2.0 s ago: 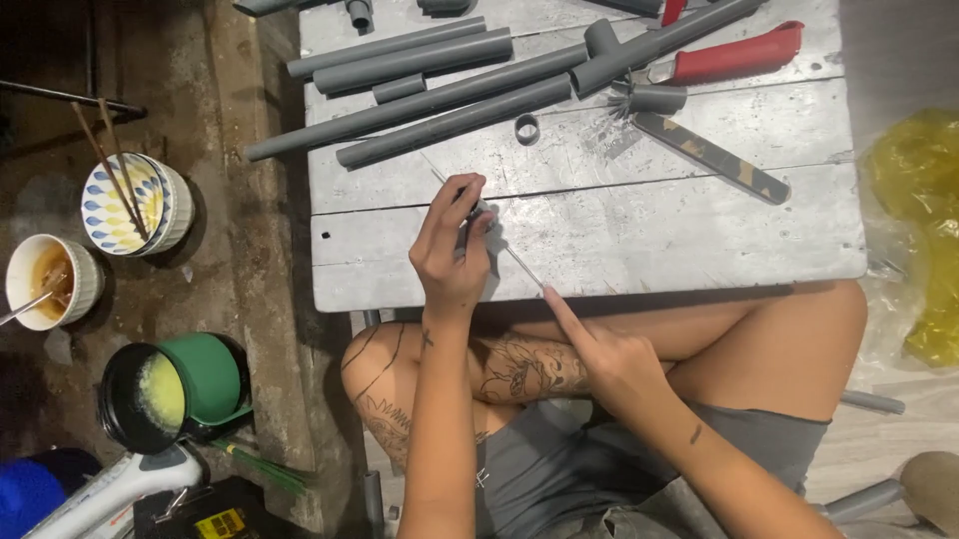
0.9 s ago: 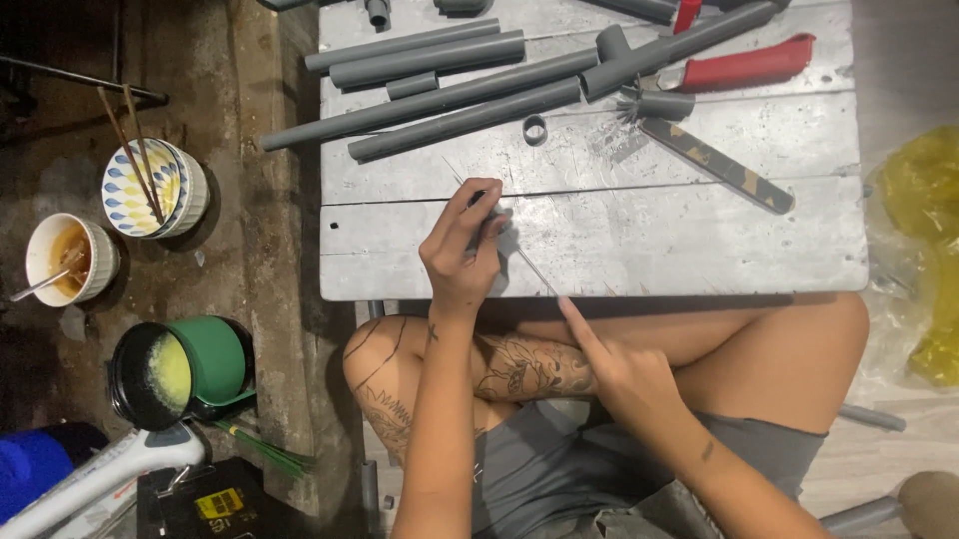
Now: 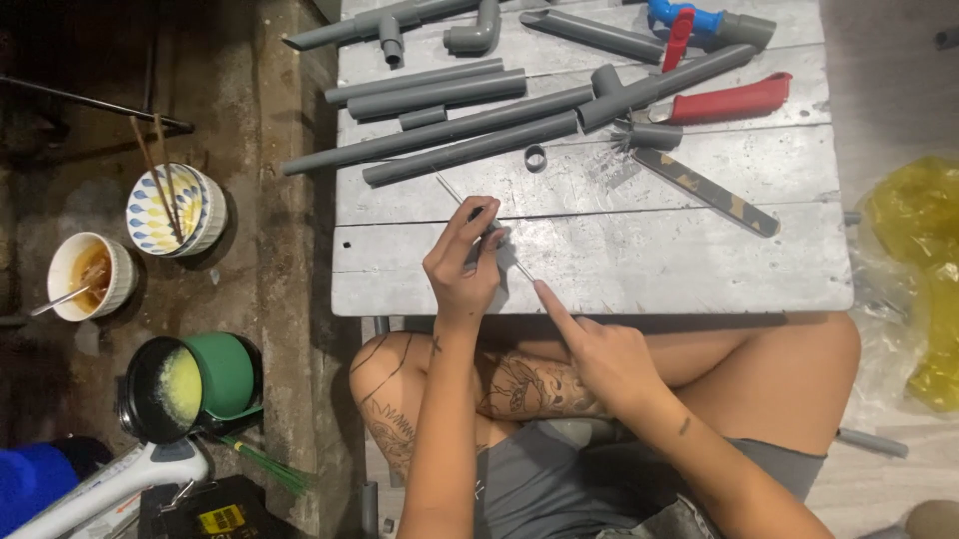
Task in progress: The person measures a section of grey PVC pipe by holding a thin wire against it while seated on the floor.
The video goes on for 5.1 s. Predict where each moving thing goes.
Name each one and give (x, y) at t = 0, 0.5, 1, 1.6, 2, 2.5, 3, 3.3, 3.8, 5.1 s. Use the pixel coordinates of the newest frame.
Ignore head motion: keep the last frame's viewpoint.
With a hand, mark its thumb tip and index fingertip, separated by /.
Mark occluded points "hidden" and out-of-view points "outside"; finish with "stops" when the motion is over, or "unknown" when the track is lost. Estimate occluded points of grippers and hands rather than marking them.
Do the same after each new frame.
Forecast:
thin metal hacksaw blade: (506, 253) (508, 249) (508, 247) (510, 252) (513, 245) (515, 246) (531, 259) (517, 244) (527, 254) (535, 260)
short grey PVC pipe piece: (484, 240) (489, 243) (488, 241) (483, 241) (492, 242) (499, 244) (501, 246) (501, 244) (503, 245) (522, 251)
left hand: (504, 230)/(498, 206) (500, 226)/(500, 209) (500, 229)/(500, 208) (498, 225)/(496, 205) (506, 232)/(513, 214) (516, 240)/(523, 219) (517, 237)/(527, 222) (514, 239)/(527, 221) (522, 238)/(527, 224) (549, 251)/(555, 235)
right hand: (579, 343)/(539, 288) (587, 342)/(540, 283) (595, 338)/(542, 280) (606, 352)/(556, 294) (603, 344)/(550, 287) (603, 349)/(556, 288) (627, 376)/(581, 310) (602, 347)/(552, 286) (595, 358)/(567, 296) (593, 363)/(558, 295)

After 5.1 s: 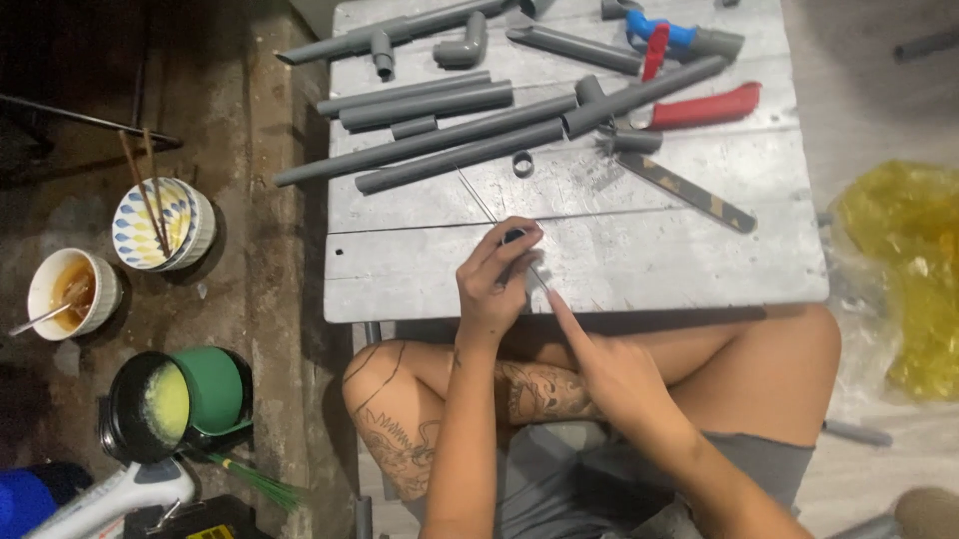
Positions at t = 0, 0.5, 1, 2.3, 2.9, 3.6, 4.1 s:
thin metal hacksaw blade: (527, 262) (523, 261) (514, 276) (518, 274) (530, 309) (529, 292) (528, 294)
short grey PVC pipe piece: (515, 252) (508, 250) (508, 231) hidden hidden hidden hidden
left hand: (541, 251)/(547, 235) (525, 240)/(531, 222) (531, 202)/(549, 219) (517, 200)/(534, 145) (511, 182)/(536, 140) (520, 201)/(541, 157) (594, 197)/(556, 228)
right hand: (587, 360)/(551, 296) (577, 364)/(541, 300) (575, 374)/(529, 302) (570, 366)/(528, 299) (581, 413)/(541, 338) (576, 395)/(538, 322) (572, 393)/(539, 315)

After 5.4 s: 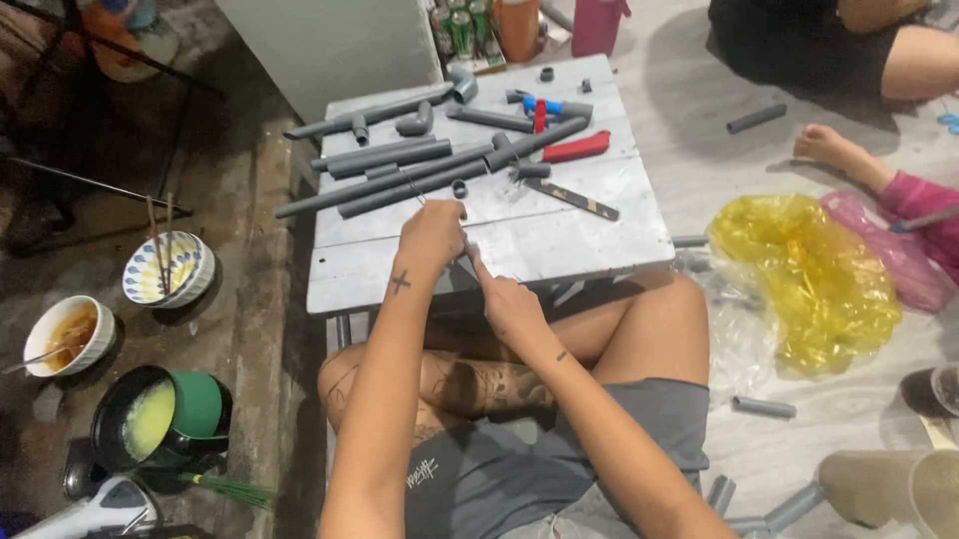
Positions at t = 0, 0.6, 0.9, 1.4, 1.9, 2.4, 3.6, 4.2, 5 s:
thin metal hacksaw blade: (458, 244) (469, 251) (467, 248) (467, 251) (465, 250) (458, 237) (476, 247) (475, 248) (485, 263)
left hand: (457, 234)/(461, 221) (454, 234)/(456, 227) (454, 231)/(458, 226) (453, 229)/(458, 224) (452, 230)/(456, 225) (451, 229)/(455, 228) (470, 234)/(473, 231) (499, 201)/(487, 202) (494, 207)/(487, 209)
right hand: (491, 295)/(475, 258) (585, 287)/(534, 281) (675, 273)/(614, 263) (707, 277)/(688, 317) (560, 315)/(562, 288) (486, 297)/(480, 263) (497, 300)/(484, 263) (501, 309)/(485, 262) (520, 331)/(498, 279)

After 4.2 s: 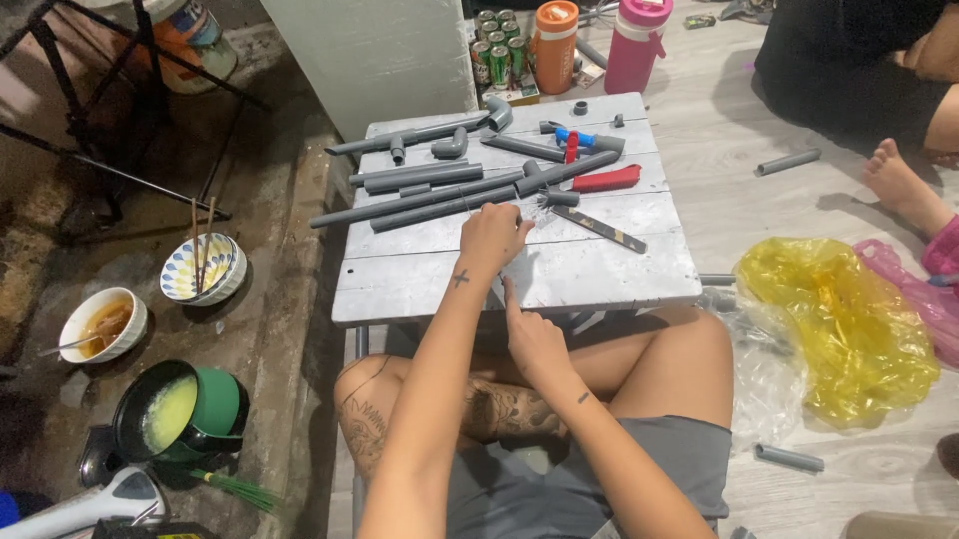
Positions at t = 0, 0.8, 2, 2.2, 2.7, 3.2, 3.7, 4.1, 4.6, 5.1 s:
thin metal hacksaw blade: (501, 269) (510, 285) (516, 283) (509, 275) (509, 273) (508, 268) (502, 260) (500, 265) (494, 256) (497, 264)
short grey PVC pipe piece: hidden hidden (519, 239) (506, 232) (502, 235) (514, 251) (506, 256) (498, 253) stops
left hand: (527, 226)/(515, 226) (521, 231)/(514, 233) (556, 220)/(553, 237) (527, 212)/(531, 232) (508, 212)/(512, 245) (512, 223)/(515, 227) (507, 253)/(508, 240) (495, 255)/(499, 246) stops
right hand: (522, 332)/(509, 284) (540, 355)/(521, 302) (552, 360)/(526, 301) (542, 350)/(517, 292) (542, 349)/(516, 293) (544, 343)/(524, 288) (530, 339)/(520, 291) stops

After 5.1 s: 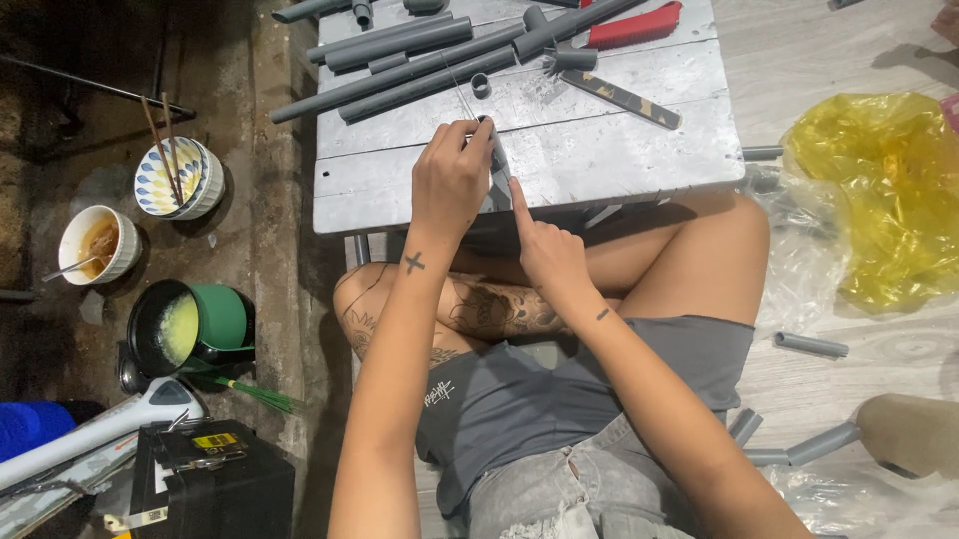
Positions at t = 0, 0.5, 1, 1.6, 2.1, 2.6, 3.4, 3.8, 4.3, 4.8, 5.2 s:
thin metal hacksaw blade: (493, 151) (490, 147) (489, 146) (497, 155) (499, 149) (508, 160) (513, 173) (513, 181) (508, 165) (504, 159) (502, 158)
short grey PVC pipe piece: (490, 141) (491, 143) (489, 142) (497, 148) (502, 149) (507, 144) (498, 130) (490, 121) (493, 119) hidden hidden
left hand: (488, 142)/(487, 124) (487, 141)/(483, 121) (485, 144)/(486, 115) (493, 154)/(493, 122) (503, 162)/(501, 131) (515, 154)/(507, 121) (513, 96)/(521, 135) (498, 82)/(509, 125) (505, 87)/(524, 113) (557, 81)/(532, 101) (508, 109)/(509, 116)
right hand: (533, 239)/(515, 184) (533, 237)/(514, 181) (535, 241)/(516, 186) (542, 248)/(523, 192) (538, 233)/(519, 178) (542, 241)/(524, 183) (533, 240)/(521, 201) (517, 229)/(535, 170) (528, 213)/(527, 188) (537, 218)/(538, 207) (542, 219)/(541, 216)

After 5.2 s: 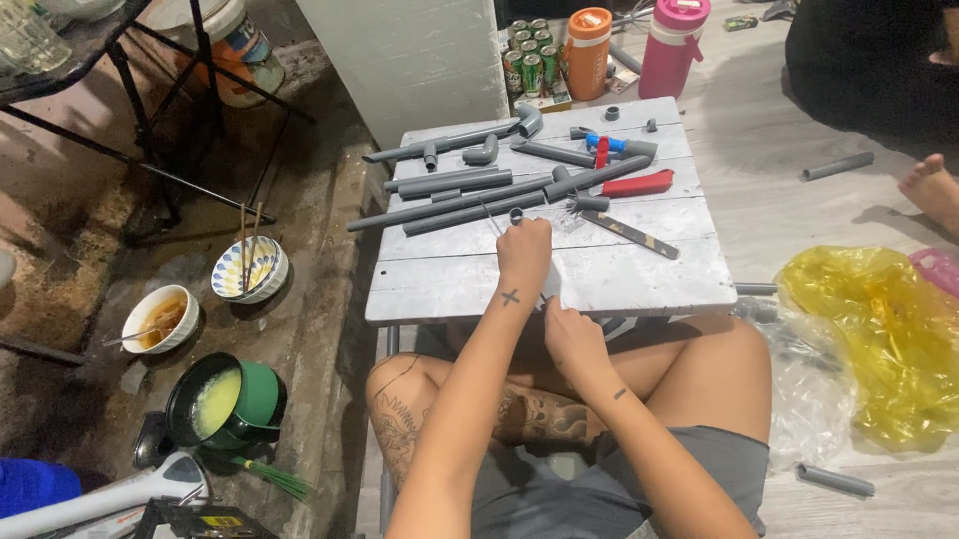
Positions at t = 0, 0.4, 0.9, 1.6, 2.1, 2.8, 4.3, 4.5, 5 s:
short grey PVC pipe piece: hidden hidden hidden (531, 250) (526, 256) (518, 261) stops
left hand: (534, 237)/(534, 242) (540, 255)/(539, 255) (540, 242)/(542, 248) (543, 239)/(541, 234) (533, 255)/(526, 238) (530, 256)/(517, 265) (517, 271)/(524, 255) stops
right hand: (558, 324)/(558, 323) (559, 323)/(560, 323) (560, 320)/(561, 322) (549, 309)/(556, 324) (549, 303)/(558, 322) (550, 301)/(557, 321) (543, 315)/(551, 332) stops

